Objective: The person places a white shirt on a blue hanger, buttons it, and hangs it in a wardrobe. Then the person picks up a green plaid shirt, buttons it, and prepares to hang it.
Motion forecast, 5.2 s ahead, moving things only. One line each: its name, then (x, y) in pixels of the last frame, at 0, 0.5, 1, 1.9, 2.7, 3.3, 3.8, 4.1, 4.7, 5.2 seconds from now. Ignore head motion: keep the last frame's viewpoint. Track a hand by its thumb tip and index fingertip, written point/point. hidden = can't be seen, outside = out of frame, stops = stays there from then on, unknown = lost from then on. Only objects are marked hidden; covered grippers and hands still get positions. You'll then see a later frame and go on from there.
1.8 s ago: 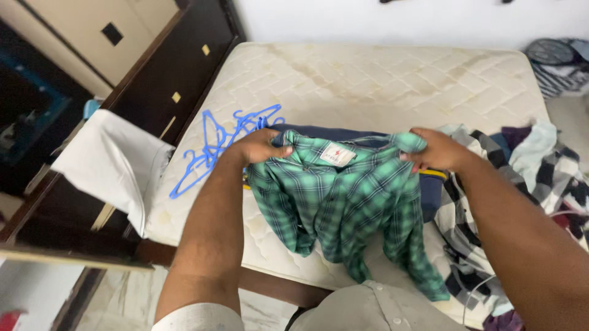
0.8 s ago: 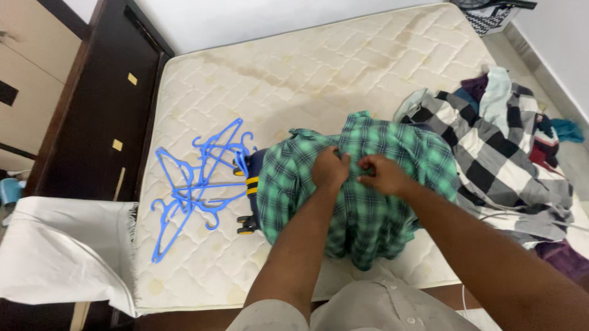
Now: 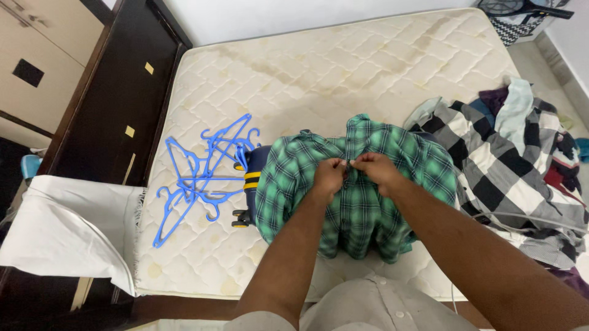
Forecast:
left hand: (345, 161)/(348, 164) (348, 161)/(351, 167) (350, 162)/(353, 167) (351, 164)/(351, 167) (309, 157)/(306, 151) (342, 179)/(336, 174) (341, 172)/(339, 172) (342, 171)/(339, 172) (333, 173)/(326, 161) (285, 175)/(274, 169)
right hand: (350, 162)/(353, 164) (353, 165)/(356, 168) (355, 166)/(355, 169) (357, 166)/(356, 169) (368, 171)/(370, 162) (345, 178)/(345, 179) (345, 177)/(346, 181) (346, 174)/(349, 177) (364, 172)/(367, 164) (419, 162)/(440, 153)

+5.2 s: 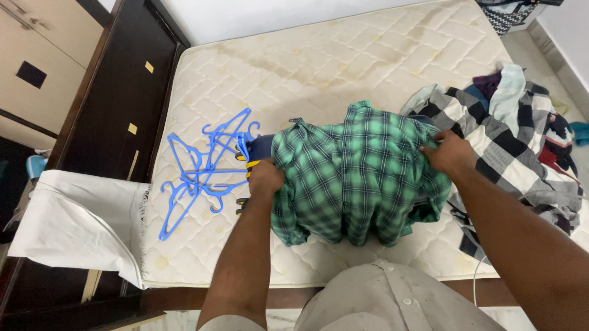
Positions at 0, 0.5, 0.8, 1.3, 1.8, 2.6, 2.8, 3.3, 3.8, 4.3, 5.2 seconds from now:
left hand: (285, 169)/(274, 163) (260, 128)/(260, 133) (271, 128)/(267, 124) (345, 166)/(342, 164) (346, 163)/(342, 171) (341, 166)/(342, 157) (304, 161)/(280, 156) (293, 170)/(279, 174) (273, 161)/(268, 168) (266, 147)/(261, 153) (352, 167)/(346, 169)
right hand: (418, 151)/(439, 141) (460, 98)/(457, 101) (450, 86)/(458, 84) (374, 151)/(378, 149) (351, 170)/(352, 174) (360, 162)/(361, 159) (409, 144)/(426, 135) (427, 144)/(441, 141) (451, 127)/(465, 130) (447, 113)/(451, 115) (359, 169)/(358, 171)

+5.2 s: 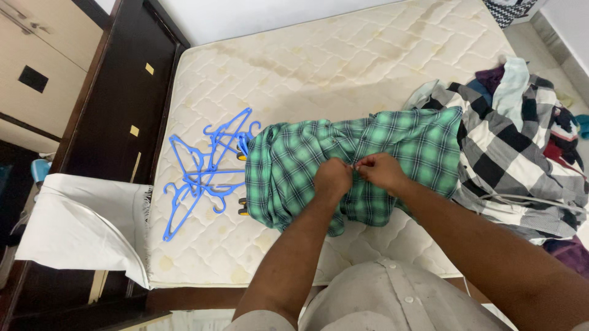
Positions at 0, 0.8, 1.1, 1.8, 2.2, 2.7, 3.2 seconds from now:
left hand: (351, 167)/(345, 169) (350, 163)/(350, 167) (353, 163)/(351, 163) (302, 172)/(291, 179) (285, 153)/(282, 158) (283, 143)/(280, 148) (352, 162)/(348, 163)
right hand: (357, 168)/(356, 171) (358, 165)/(358, 170) (357, 163)/(356, 166) (410, 149)/(429, 151) (422, 129)/(430, 133) (407, 124)/(409, 124) (358, 166)/(357, 166)

